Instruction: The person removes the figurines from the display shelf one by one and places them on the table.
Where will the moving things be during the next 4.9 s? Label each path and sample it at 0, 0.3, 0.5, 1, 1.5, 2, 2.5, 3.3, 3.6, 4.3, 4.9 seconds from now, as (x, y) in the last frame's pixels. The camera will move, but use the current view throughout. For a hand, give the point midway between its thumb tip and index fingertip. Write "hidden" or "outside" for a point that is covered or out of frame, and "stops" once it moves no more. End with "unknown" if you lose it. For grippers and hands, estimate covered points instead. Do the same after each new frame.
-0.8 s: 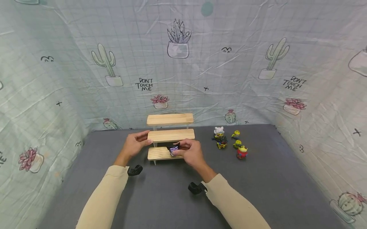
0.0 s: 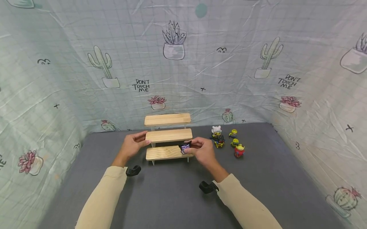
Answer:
black and purple figurine: (185, 148) (190, 148) (194, 147) (202, 146) (208, 146) (213, 146) (216, 147) (218, 148) (220, 148) stops
right hand: (184, 148) (190, 148) (193, 148) (202, 146) (209, 146) (214, 147) (216, 147) (218, 150) (220, 150) stops

